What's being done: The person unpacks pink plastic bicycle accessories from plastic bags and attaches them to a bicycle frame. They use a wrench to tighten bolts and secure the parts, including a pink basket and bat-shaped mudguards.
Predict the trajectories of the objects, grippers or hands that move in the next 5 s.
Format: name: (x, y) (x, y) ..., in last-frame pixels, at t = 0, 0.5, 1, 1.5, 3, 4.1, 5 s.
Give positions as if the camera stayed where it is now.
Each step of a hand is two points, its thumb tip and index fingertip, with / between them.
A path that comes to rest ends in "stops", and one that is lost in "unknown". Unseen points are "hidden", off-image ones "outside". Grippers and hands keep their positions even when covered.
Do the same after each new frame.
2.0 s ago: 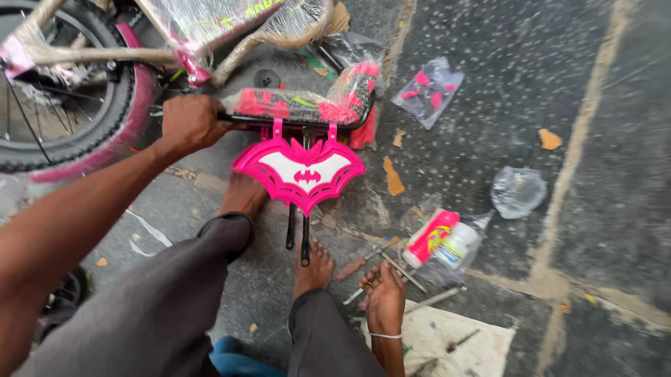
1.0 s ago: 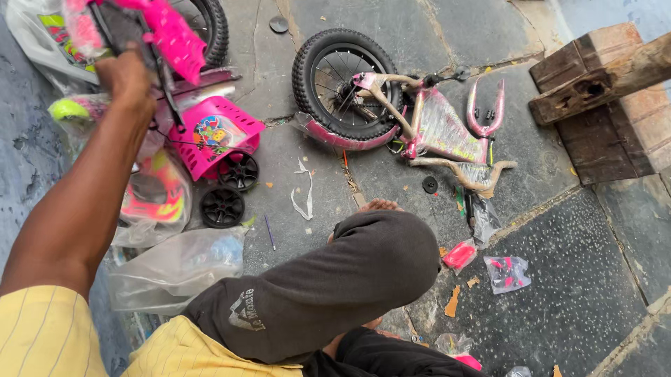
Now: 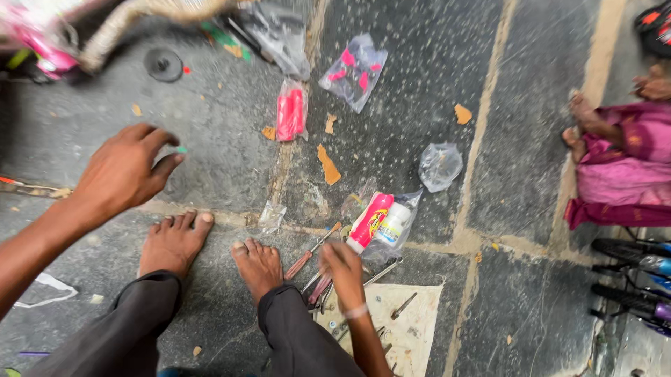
packet of pink handlebar grips: (290, 111) (314, 82) (398, 167) stops
long clear plastic bag: (278, 37) (278, 37) outside (262, 101) (191, 192) (218, 152) (221, 155)
left hand: (196, 182)/(193, 168) (238, 219)/(236, 212) (241, 225)/(242, 214) (233, 189)/(245, 192) (239, 124)/(243, 137) (242, 198)/(236, 176) (234, 164)/(239, 164)
right hand: (329, 246)/(327, 248) (309, 120)/(309, 91) (320, 38)/(343, 23) (326, 136)/(327, 109) (257, 174)/(266, 175) (307, 166)/(308, 174) (263, 174)/(277, 178)

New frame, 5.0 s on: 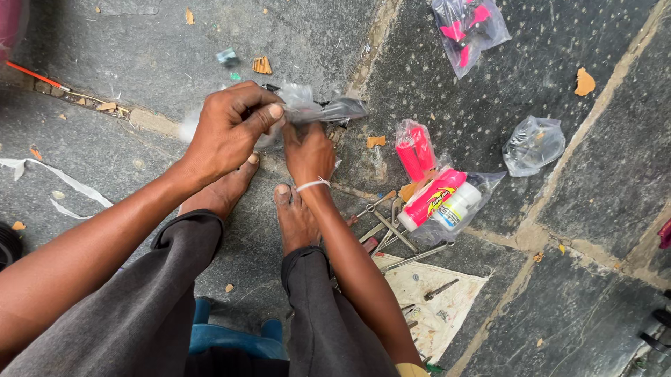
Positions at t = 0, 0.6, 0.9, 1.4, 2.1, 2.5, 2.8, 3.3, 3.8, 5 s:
long clear plastic bag: (299, 108) (273, 124) (276, 115) (262, 129) (291, 140) (309, 127) (250, 200) (262, 190) (275, 188) hidden
black crank arm: hidden (298, 95) (293, 93) (283, 88) (299, 88) stops
black crank arm: hidden hidden hidden hidden hidden hidden (294, 153) (309, 175) (383, 160) (355, 136)
left hand: (276, 112)/(279, 113) (246, 69)/(245, 87) (234, 60)/(230, 75) (249, 75)/(247, 91) (266, 98)/(256, 96) (306, 145)/(314, 122) (287, 116)/(292, 140) (280, 153)/(265, 147) (254, 160)/(244, 167) (271, 191)/(271, 184)
right hand: (288, 126)/(300, 133) (278, 127)/(276, 125) (313, 146)/(302, 152) (287, 132)/(279, 128) (352, 142)/(347, 148) (330, 138)/(326, 143) (287, 156)/(299, 138) (319, 177)/(322, 173) (380, 146)/(378, 141) (490, 164)/(503, 159)

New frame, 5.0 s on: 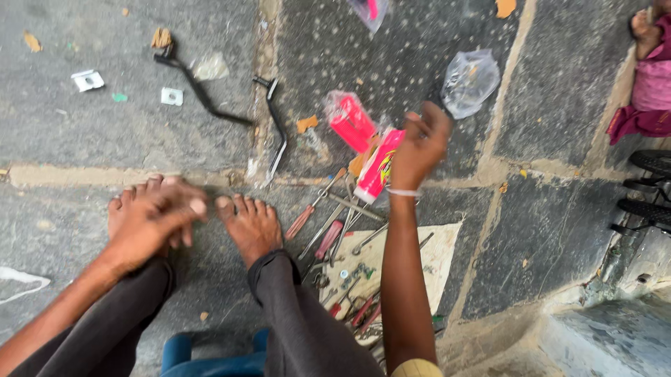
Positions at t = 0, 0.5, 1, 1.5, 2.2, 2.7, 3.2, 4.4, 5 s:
small clear plastic pouch: (369, 10) outside (196, 145) (177, 189) (190, 183) (187, 177) (178, 177) (151, 180) (180, 131)
pink and black brake levers: (370, 7) outside (198, 148) (182, 197) (197, 177) (197, 173) (189, 176) (169, 189) (194, 124)
left hand: (197, 207)/(197, 199) (186, 189)/(196, 186) (213, 159)/(215, 133) (186, 181)/(185, 160) (190, 192)/(191, 194) (193, 186)/(191, 194) (172, 181)/(166, 192) (151, 167)/(138, 172) (105, 126)/(123, 100)
right hand: (411, 111)/(422, 102) (364, 24)/(365, 19) (210, 233)/(211, 225) (219, 183)/(226, 184) (203, 194)/(203, 192) (204, 200)/(210, 195) (207, 196)/(208, 189) (221, 183)/(221, 174) (243, 137)/(248, 135)

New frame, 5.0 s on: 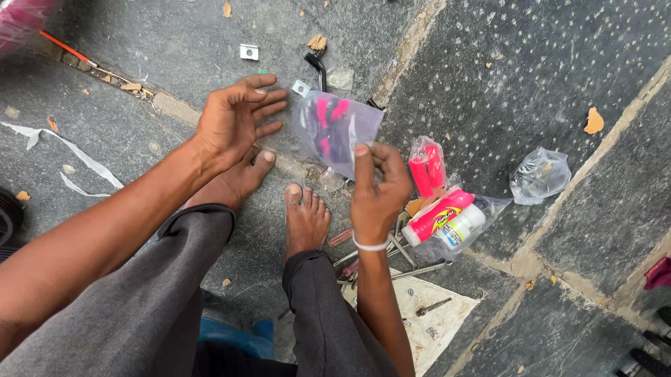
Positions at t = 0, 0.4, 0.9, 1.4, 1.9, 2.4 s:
packet of pink handlebar grips: (428, 167) (428, 167) (428, 167) (428, 162) (427, 159) (483, 152)
small clear plastic pouch: (335, 130) (443, 132) (216, 101) hidden hidden hidden
pink and black brake levers: (329, 124) (348, 119) (356, 129) (433, 142) (490, 159) (490, 159)
left hand: (260, 96)/(276, 78) (276, 113)/(269, 73) (266, 161)/(267, 140) (265, 165)/(260, 154) (264, 165)/(259, 153) (266, 160)/(252, 145)
right hand: (365, 151)/(367, 151) (453, 182)/(459, 173) (331, 143)/(350, 116) (429, 142)/(427, 150) (420, 174)/(449, 155) (458, 158)/(483, 156)

